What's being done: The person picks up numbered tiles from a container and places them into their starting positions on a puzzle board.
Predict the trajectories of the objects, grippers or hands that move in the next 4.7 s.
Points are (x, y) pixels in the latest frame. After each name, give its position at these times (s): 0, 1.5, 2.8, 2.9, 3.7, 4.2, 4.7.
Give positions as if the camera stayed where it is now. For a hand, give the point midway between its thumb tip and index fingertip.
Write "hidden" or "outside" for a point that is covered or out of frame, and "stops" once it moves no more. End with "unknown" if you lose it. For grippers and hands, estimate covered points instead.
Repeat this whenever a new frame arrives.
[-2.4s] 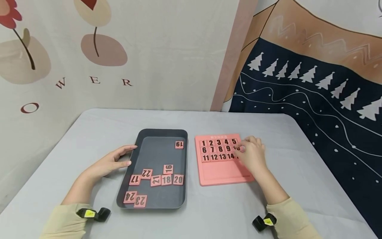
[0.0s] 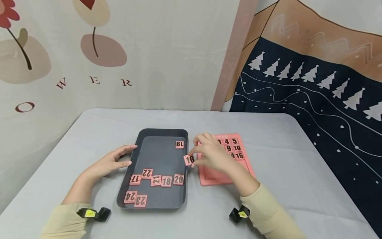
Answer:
pink number 16 tile: (189, 159) (207, 166) stops
pink number 17 tile: (135, 179) (135, 179) (135, 180) (135, 180) (137, 181) (156, 172) (190, 163)
right hand: (185, 161) (201, 167) (130, 186) (129, 186) (132, 186) (150, 177) (182, 167)

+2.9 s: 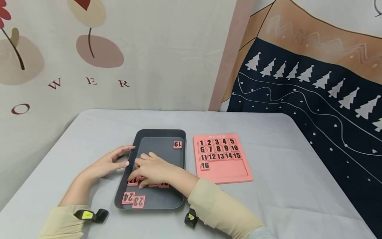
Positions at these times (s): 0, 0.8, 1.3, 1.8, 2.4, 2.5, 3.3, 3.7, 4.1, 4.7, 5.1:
pink number 17 tile: (133, 181) (135, 181) (154, 172) (188, 163) (216, 163) (218, 164) (214, 166) (212, 164) stops
right hand: (127, 186) (130, 186) (148, 176) (180, 166) (210, 166) (211, 167) (212, 172) (210, 169) (206, 165) (174, 173) (164, 183)

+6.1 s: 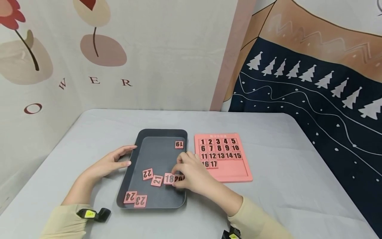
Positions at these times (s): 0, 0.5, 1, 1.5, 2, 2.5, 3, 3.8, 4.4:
pink number 18 tile: (169, 179) (186, 172) (207, 167) (220, 162) stops
right hand: (168, 181) (184, 174) (206, 169) (218, 164) (220, 165) (219, 165) (211, 154) (175, 139) (173, 143)

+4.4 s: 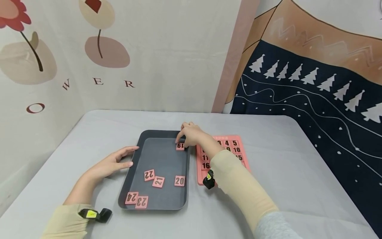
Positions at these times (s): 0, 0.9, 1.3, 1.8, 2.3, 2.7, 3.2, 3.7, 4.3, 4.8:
pink number 19 tile: (180, 146) (176, 146) (179, 141) (187, 140) (203, 146) (220, 155) (234, 162) stops
right hand: (174, 145) (172, 146) (176, 142) (184, 144) (200, 151) (216, 161) (230, 169) (230, 172) (225, 163) (191, 171)

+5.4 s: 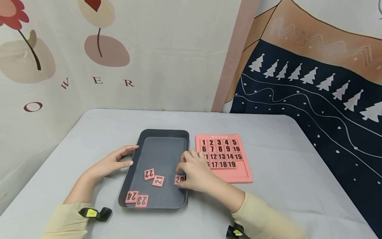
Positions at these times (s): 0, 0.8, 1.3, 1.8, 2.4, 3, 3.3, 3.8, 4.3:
pink number 20 tile: (180, 179) (178, 180) (182, 176) (205, 168) (233, 165) (241, 164) stops
right hand: (172, 180) (174, 184) (178, 179) (200, 170) (228, 167) (237, 167) (236, 166) (225, 159) (186, 166)

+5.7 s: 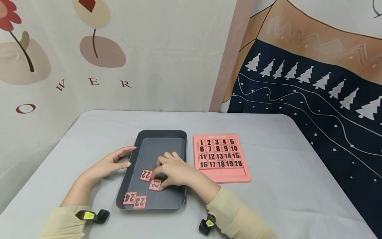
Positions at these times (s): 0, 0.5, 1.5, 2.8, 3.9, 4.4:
pink number 21 tile: (155, 185) (155, 185) (191, 172) (204, 173) hidden (204, 173)
right hand: (150, 185) (152, 185) (188, 175) (200, 176) (151, 181) (142, 179)

